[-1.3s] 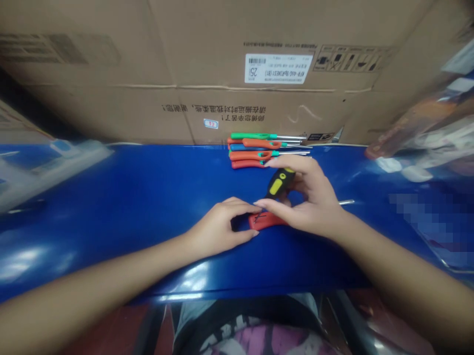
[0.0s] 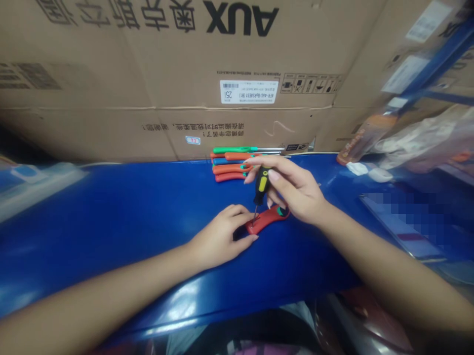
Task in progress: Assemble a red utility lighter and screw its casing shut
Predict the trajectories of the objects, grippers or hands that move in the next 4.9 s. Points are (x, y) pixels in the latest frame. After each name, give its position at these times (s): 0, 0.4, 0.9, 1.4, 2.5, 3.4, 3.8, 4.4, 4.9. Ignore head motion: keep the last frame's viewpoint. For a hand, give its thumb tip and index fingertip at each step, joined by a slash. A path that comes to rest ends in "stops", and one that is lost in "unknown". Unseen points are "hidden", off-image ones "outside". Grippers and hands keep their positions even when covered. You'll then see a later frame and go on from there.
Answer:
black and yellow screwdriver: (261, 186) (262, 195) (267, 198) (267, 197) (265, 199) (263, 197) (267, 194) (261, 198) (264, 192)
right hand: (272, 175)/(249, 165) (266, 194)/(242, 183) (258, 202)/(252, 189) (264, 195)/(250, 179) (272, 198)/(248, 178) (257, 203)/(250, 185) (260, 191)/(254, 179) (267, 192)/(244, 185) (275, 184)/(246, 174)

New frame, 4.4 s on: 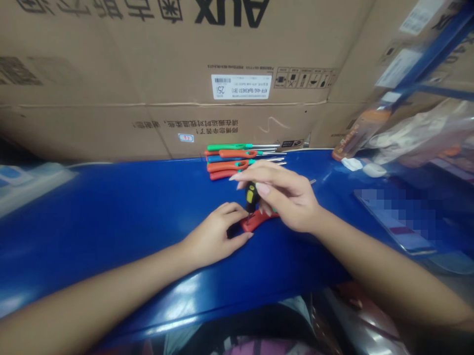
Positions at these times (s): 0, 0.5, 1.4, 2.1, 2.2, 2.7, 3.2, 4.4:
black and yellow screwdriver: (252, 196) (255, 189) (254, 196) (266, 197) (266, 196) (260, 195) (252, 199) (252, 202)
right hand: (258, 189)/(234, 183) (266, 182)/(235, 172) (254, 196)/(240, 185) (264, 192)/(242, 191) (257, 192)/(242, 183) (248, 206)/(238, 185) (247, 206)/(234, 191) (242, 214)/(234, 198)

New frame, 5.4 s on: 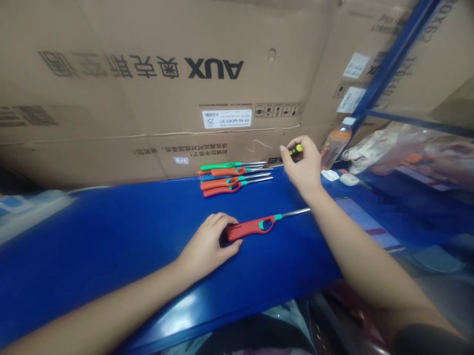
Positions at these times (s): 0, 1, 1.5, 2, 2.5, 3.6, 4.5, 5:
black and yellow screwdriver: (295, 153) (319, 174) stops
red utility lighter: (259, 226) (231, 185) (231, 183) (236, 186) (234, 201) (247, 234) (245, 234) (245, 238)
red utility lighter: (226, 189) hidden hidden hidden hidden (246, 218) (237, 219) (239, 222)
orange utility lighter: (227, 182) hidden hidden hidden (237, 191) (230, 205) (240, 205) (241, 208)
green utility lighter: (227, 166) (227, 166) (235, 164) (235, 166) (231, 179) (225, 180) stops
orange utility lighter: (234, 172) (234, 172) (239, 171) (240, 173) (224, 173) stops
left hand: (237, 239)/(239, 226) (215, 191)/(219, 184) (227, 184)/(226, 166) (237, 183)/(234, 170) (238, 196)/(236, 177) (240, 216)/(246, 198) (234, 246)/(231, 207) (234, 247)/(238, 214)
right hand: (283, 147)/(288, 149) (278, 163)/(276, 160) (252, 187)/(244, 172) (253, 187)/(248, 174) (253, 192)/(246, 181) (244, 211)/(233, 206) (262, 192)/(252, 190) (258, 195)/(250, 193)

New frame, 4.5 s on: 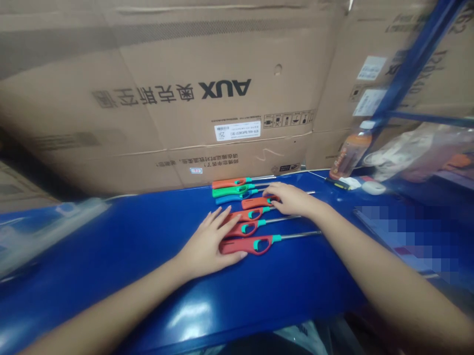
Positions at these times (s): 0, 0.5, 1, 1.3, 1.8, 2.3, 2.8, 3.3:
red utility lighter: (255, 245) (255, 248) (258, 252) (258, 251) (260, 261) (260, 261) (260, 261) (267, 251)
red utility lighter: (247, 229) (249, 232) (251, 235) (251, 234) (250, 243) (250, 243) (254, 242) (260, 234)
orange utility lighter: (250, 215) (251, 218) (250, 220) (249, 221) (249, 227) (249, 228) (251, 228) (253, 222)
orange utility lighter: (263, 202) (258, 205) (248, 208) (248, 209) (250, 215) (250, 216) (252, 213) (254, 210)
blue utility lighter: (238, 196) (238, 196) (238, 196) (238, 196) (246, 203) (245, 204) (250, 202) (250, 202)
left hand: (244, 257)/(241, 217) (243, 258)/(248, 224) (244, 260)/(249, 226) (247, 260)/(249, 225) (241, 213)/(240, 193) (233, 199)/(231, 185) (249, 248)/(257, 214) (258, 266)/(275, 247)
right hand: (272, 201)/(263, 199) (268, 204)/(261, 202) (254, 209)/(244, 206) (251, 208)/(244, 201) (251, 212)/(252, 209) (247, 212)/(244, 201) (311, 180)/(314, 171) (324, 188)/(328, 177)

